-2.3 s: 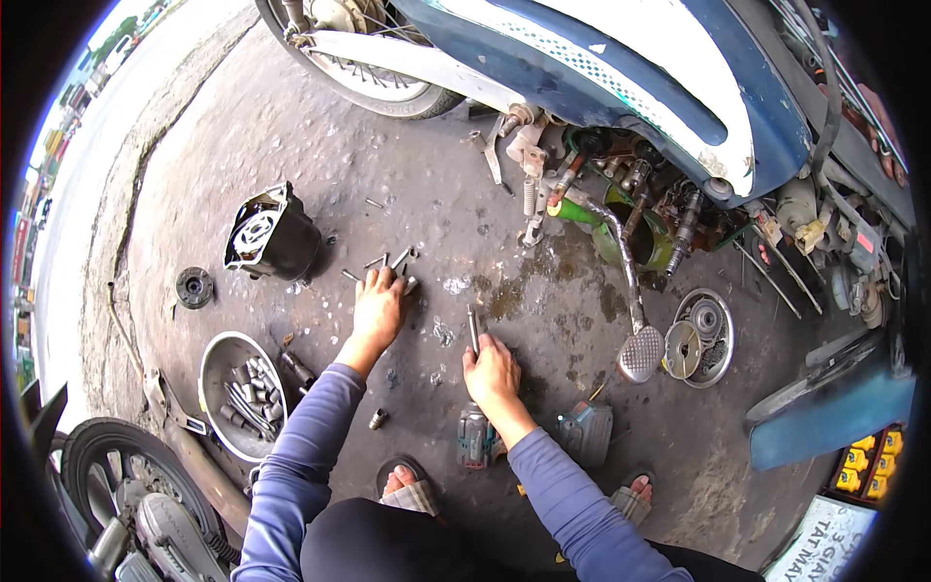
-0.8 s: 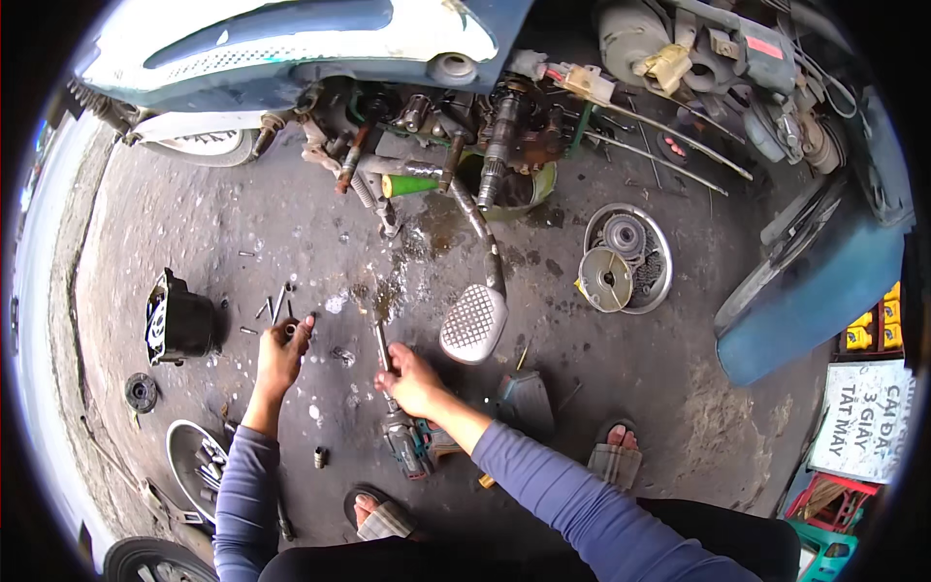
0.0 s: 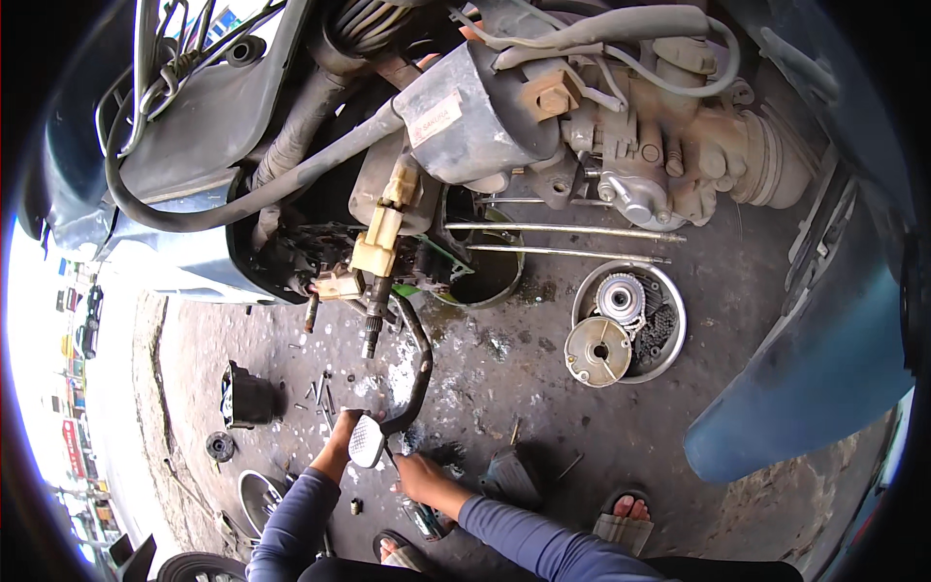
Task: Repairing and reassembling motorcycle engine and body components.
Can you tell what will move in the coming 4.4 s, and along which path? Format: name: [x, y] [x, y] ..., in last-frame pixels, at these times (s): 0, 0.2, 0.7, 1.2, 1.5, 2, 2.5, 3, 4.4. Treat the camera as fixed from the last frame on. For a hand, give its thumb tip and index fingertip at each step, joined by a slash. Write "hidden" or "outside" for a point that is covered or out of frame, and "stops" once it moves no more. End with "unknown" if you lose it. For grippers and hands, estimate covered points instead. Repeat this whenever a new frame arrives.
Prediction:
cordless impact wrench with extension bar: [458, 502] [463, 509] [380, 499] [348, 442] [336, 444] [303, 441] [308, 448] [302, 453] [309, 452]
steel socket: [327, 376] [323, 370] [309, 348] hidden hidden hidden hidden hidden hidden
left hand: [379, 418]/[376, 427] [376, 425]/[382, 429] [319, 348]/[335, 365] [275, 300]/[281, 330] [265, 308]/[281, 311] [249, 504]/[236, 440] [282, 492]/[250, 444] [273, 493]/[247, 449] [262, 505]/[250, 466]
right hand: [394, 494]/[398, 463] [454, 521]/[440, 498] [384, 507]/[365, 472] [331, 452]/[333, 415] [317, 454]/[326, 416] [278, 466]/[291, 403] [290, 470]/[298, 404] [282, 473]/[281, 417] [291, 473]/[294, 417]

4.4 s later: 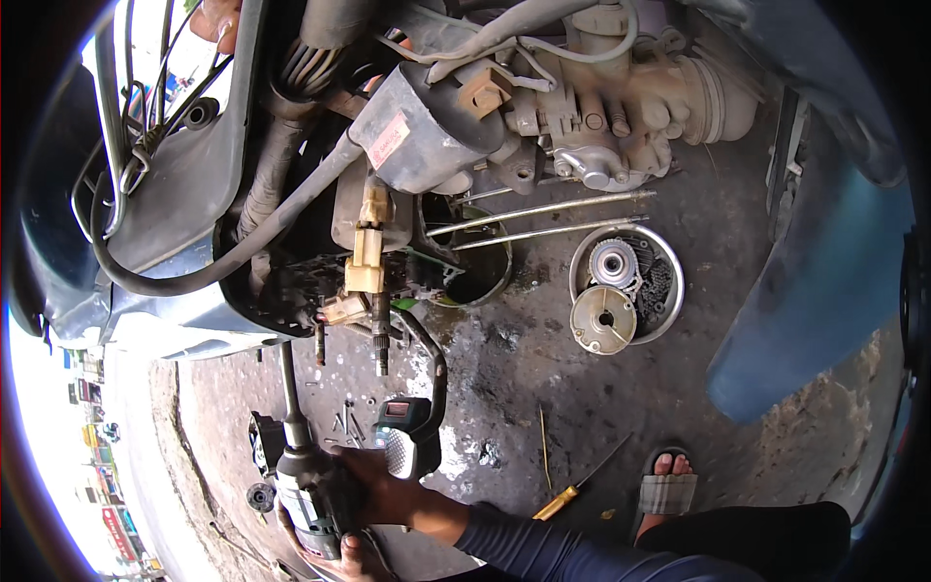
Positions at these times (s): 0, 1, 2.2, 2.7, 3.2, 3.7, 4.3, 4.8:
cordless impact wrench with extension bar: [349, 477] [442, 486] [614, 502] [615, 501] [616, 497] [616, 495] [611, 502] [611, 502]
steel socket: hidden [325, 389] [519, 514] [521, 515] [520, 511] [514, 510] hidden hidden
small steel nut: hidden hidden [485, 513] [486, 515] hidden hidden [373, 412] [373, 412]
left hand: [314, 538]/[295, 504] [300, 376]/[319, 368] [493, 518]/[496, 510] [495, 521]/[499, 512] [491, 517]/[490, 505] [343, 398]/[338, 384] [378, 446]/[336, 431] [341, 404]/[329, 397]
right hand: [335, 501]/[327, 447] [470, 491]/[453, 467] [517, 522]/[525, 510] [519, 527]/[527, 519] [517, 519]/[525, 516] [507, 516]/[521, 509] [459, 504]/[466, 487] [469, 514]/[467, 494]

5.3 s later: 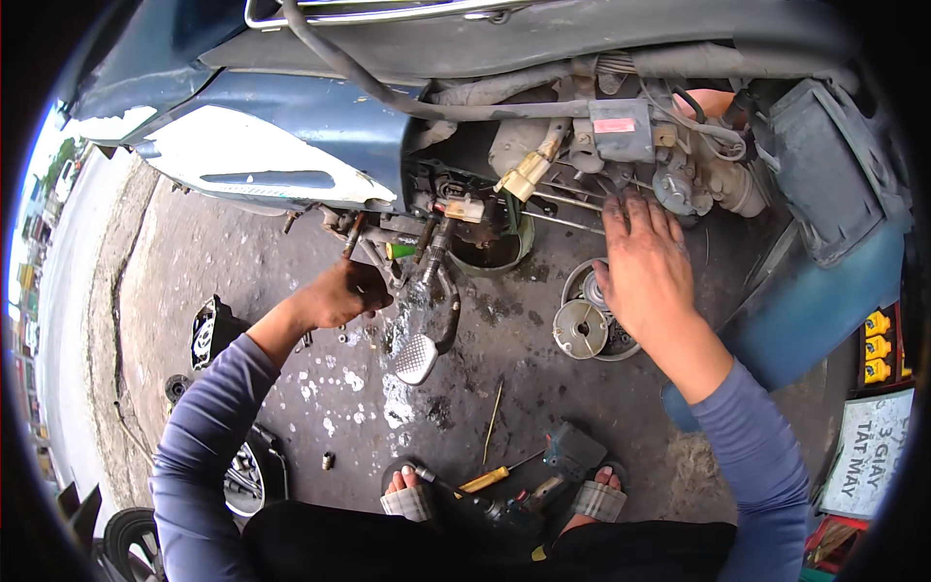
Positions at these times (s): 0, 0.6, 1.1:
left hand: [392, 290]/[389, 295] [369, 172]/[358, 156] [360, 153]/[349, 137]
right hand: [611, 252]/[623, 202] [615, 218]/[600, 180] [624, 220]/[605, 173]

